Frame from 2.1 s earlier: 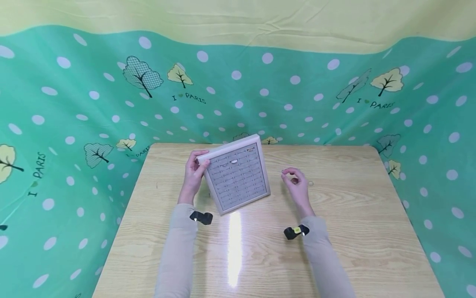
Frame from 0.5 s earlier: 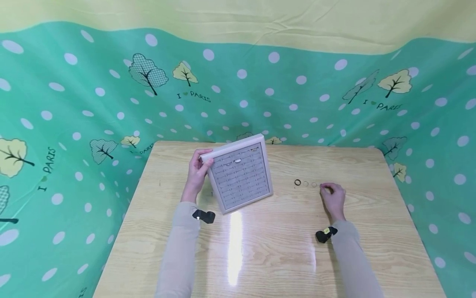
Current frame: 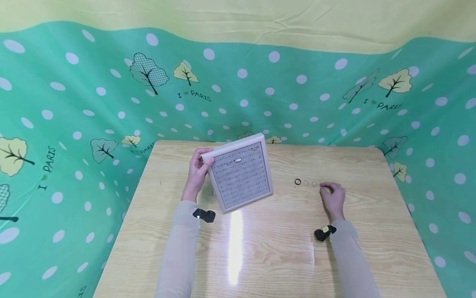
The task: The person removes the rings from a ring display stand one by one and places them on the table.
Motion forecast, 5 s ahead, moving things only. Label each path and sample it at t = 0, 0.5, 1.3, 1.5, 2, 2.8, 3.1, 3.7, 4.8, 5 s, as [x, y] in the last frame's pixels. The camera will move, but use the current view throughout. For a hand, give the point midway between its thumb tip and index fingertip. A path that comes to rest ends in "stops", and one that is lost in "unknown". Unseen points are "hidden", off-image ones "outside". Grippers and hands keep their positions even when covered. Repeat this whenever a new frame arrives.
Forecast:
ornate metal ring: [254, 149] [254, 149] [254, 149] [254, 149] [254, 149] [254, 149] [254, 149] [255, 150] [274, 160] [278, 162]
right hand: [321, 187] [318, 188] [292, 177] [287, 172] [271, 159] [254, 150] [253, 150] [253, 151] [272, 161] [277, 164]

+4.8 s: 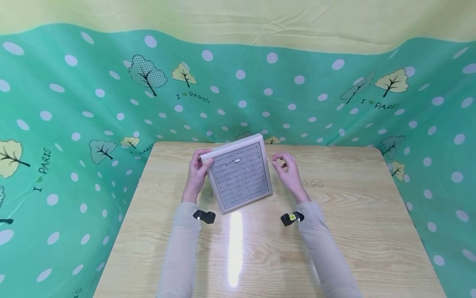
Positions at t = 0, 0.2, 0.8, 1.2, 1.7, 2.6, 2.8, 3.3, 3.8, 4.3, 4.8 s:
ornate metal ring: [273, 161] [277, 163] [288, 175] [295, 183] [296, 189] stops
right hand: [271, 161] [275, 164] [287, 178] [296, 186] [296, 192] [296, 192] [296, 191] [283, 185] [272, 179] [256, 169] [240, 164]

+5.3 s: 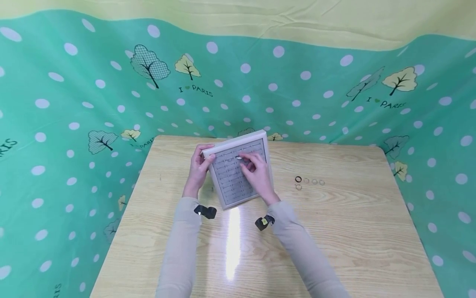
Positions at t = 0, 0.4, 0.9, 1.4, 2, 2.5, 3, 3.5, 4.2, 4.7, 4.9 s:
wide shiny silver ring: [239, 157] [239, 158] [240, 160] [242, 165] [259, 171] [278, 173] [295, 181] [305, 185] [307, 188] hidden hidden
right hand: [237, 160] [236, 159] [238, 162] [241, 168] [258, 174] [278, 175] [294, 182] [305, 187] [306, 191] [305, 189] [302, 185]

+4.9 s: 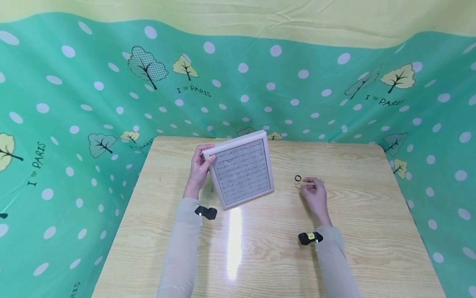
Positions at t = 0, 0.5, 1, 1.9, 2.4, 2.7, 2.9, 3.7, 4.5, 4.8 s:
slim metal ring: [231, 159] [231, 159] [231, 159] [231, 159] [230, 161] [230, 162] [231, 163] [237, 175] [261, 183] [271, 184]
right hand: [302, 184] [286, 179] [262, 174] [230, 163] [227, 163] [227, 163] [228, 166] [234, 179] [258, 185] [269, 186]

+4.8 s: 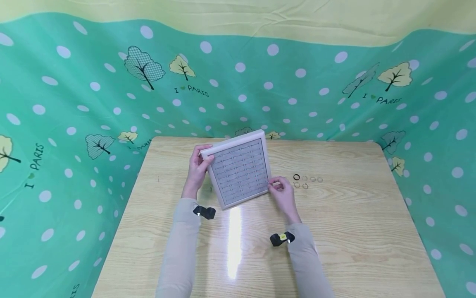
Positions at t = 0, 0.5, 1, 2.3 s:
slim metal ring: [269, 183] [290, 183] [304, 189] [313, 188]
right hand: [267, 185] [288, 185] [303, 190] [313, 190]

